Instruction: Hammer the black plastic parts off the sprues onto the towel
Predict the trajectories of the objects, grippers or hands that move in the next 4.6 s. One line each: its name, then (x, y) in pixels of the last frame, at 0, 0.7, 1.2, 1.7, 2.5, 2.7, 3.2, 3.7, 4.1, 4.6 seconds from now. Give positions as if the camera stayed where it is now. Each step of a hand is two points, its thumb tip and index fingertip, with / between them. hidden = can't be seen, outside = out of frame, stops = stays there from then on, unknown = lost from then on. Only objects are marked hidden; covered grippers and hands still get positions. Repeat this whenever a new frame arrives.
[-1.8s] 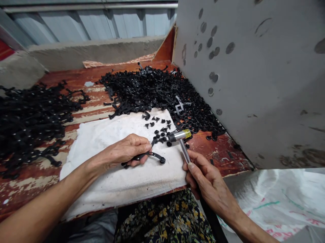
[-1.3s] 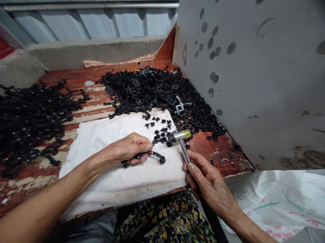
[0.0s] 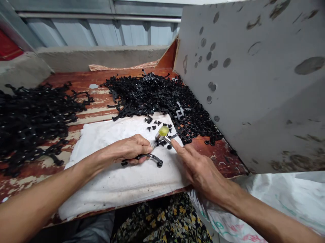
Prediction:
small mallet with yellow tip: (175, 146) (173, 145) (192, 150) (193, 150) (198, 148) (198, 149) (201, 155) (199, 154) stops
black plastic scissor linkage: (146, 155) (146, 154) (122, 140) hidden hidden hidden hidden hidden hidden hidden
black plastic scissor linkage: hidden hidden hidden hidden hidden (155, 136) (181, 149) (169, 152) (157, 158) (158, 150)
left hand: (160, 150)/(143, 161) (160, 151)/(144, 162) (131, 132)/(129, 134) (26, 84)/(29, 88) (124, 110)/(120, 114) (162, 137)/(154, 142) (194, 155)/(180, 151) (182, 142)/(169, 152) (170, 144)/(160, 152) (173, 139)/(168, 145)
right hand: (190, 163)/(173, 138) (188, 162)/(172, 140) (188, 152)/(189, 143) (189, 151)/(189, 143) (197, 148)/(193, 141) (196, 151)/(191, 149) (195, 158)/(193, 149) (196, 156)/(192, 150) stops

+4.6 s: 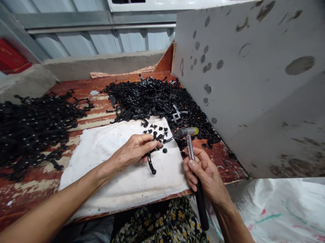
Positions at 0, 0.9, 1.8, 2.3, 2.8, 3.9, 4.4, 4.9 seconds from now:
small mallet with yellow tip: (192, 156) (192, 156) (191, 157) (191, 157) (191, 157) (191, 157) (190, 157) (177, 158)
black plastic scissor linkage: (150, 154) (138, 156) (139, 157) (138, 157) (138, 154) (138, 155) (138, 156) (135, 152)
left hand: (164, 143)/(161, 149) (150, 147)/(145, 155) (148, 146)/(146, 156) (150, 148)/(145, 156) (150, 147)/(140, 155) (152, 147)/(144, 155) (150, 147)/(143, 157) (150, 149)/(138, 155)
right hand: (188, 158)/(187, 154) (187, 158)/(187, 154) (186, 158)/(187, 155) (186, 158)/(187, 155) (185, 157)/(187, 154) (186, 158)/(187, 154) (186, 158)/(187, 153) (179, 165)/(172, 148)

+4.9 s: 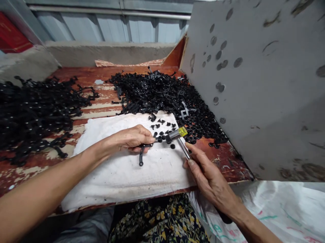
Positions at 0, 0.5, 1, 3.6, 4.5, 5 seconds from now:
small mallet with yellow tip: (187, 155) (186, 142) (180, 143) (212, 153) (209, 155) (190, 164)
black plastic scissor linkage: (144, 145) (143, 145) (145, 147) (157, 131) (156, 144) (172, 172)
left hand: (160, 143)/(146, 148) (159, 142)/(146, 146) (159, 143)/(147, 149) (167, 127)/(156, 135) (166, 144)/(152, 151) (174, 170)/(164, 180)
right hand: (189, 161)/(182, 144) (193, 157)/(180, 131) (192, 161)/(173, 134) (213, 159)/(207, 140) (207, 156)/(202, 145) (182, 165)/(184, 169)

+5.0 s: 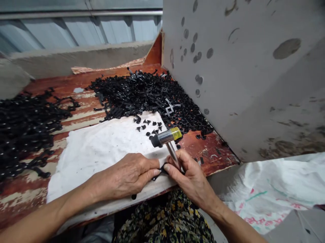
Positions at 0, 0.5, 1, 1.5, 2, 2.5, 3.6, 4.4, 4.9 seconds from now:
small mallet with yellow tip: (176, 161) (182, 152) (186, 152) (187, 151) (188, 151) (187, 151) (183, 150) (171, 138) (171, 138)
black plastic scissor linkage: (159, 172) (154, 161) (139, 140) (140, 138) stops
left hand: (160, 171)/(152, 182) (154, 156)/(148, 156) (143, 137)/(137, 140) (145, 136)/(139, 138) (146, 136)/(139, 138) (146, 135)/(139, 139) (143, 134)/(139, 137) (142, 135)/(139, 137) (143, 134)/(138, 134)
right hand: (168, 164)/(170, 167) (168, 151)/(174, 154) (177, 150)/(179, 154) (178, 150)/(180, 154) (177, 151)/(180, 154) (177, 150)/(181, 154) (178, 152)/(174, 152) (180, 148)/(164, 125) (179, 149)/(164, 128)

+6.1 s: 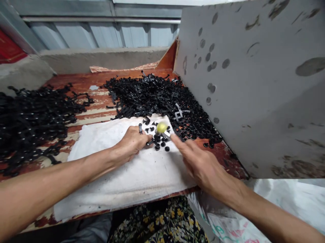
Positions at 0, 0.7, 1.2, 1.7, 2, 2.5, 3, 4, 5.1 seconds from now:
small mallet with yellow tip: (174, 142) (183, 142) (191, 149) (192, 151) (192, 150) (193, 150) (191, 151) (172, 136) (194, 157)
black plastic scissor linkage: (149, 141) (149, 142) (150, 145) (150, 147) (151, 147) (151, 147) (149, 147) (148, 146) (167, 163)
left hand: (152, 139)/(149, 137) (152, 137)/(147, 138) (154, 140)/(148, 143) (154, 140)/(149, 147) (154, 140)/(150, 147) (157, 140)/(150, 147) (153, 142)/(147, 147) (151, 143)/(146, 145) (155, 156)/(150, 163)
right hand: (189, 155)/(173, 131) (188, 156)/(171, 133) (193, 151)/(187, 139) (192, 152)/(186, 140) (192, 152)/(187, 140) (191, 151)/(186, 140) (191, 154)/(185, 140) (182, 147)/(166, 128) (181, 161)/(183, 164)

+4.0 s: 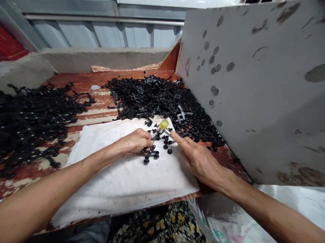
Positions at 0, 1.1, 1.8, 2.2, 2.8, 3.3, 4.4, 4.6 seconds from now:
small mallet with yellow tip: (176, 140) (199, 162) (200, 163) (202, 164) (203, 165) (202, 165) (201, 154) (193, 152)
black plastic scissor linkage: (150, 148) (171, 168) (157, 161) (159, 159) stops
left hand: (154, 146)/(149, 148) (159, 160)/(153, 167) (168, 156)/(159, 164) (172, 155)/(160, 162) (174, 155)/(161, 161) (174, 156)/(159, 162) (170, 154)/(155, 162) (170, 155)/(155, 162)
right hand: (186, 151)/(170, 131) (185, 166)/(187, 169) (192, 164)/(190, 170) (196, 164)/(194, 169) (197, 165)/(194, 169) (195, 165)/(192, 169) (202, 166)/(191, 139) (201, 167)/(187, 141)

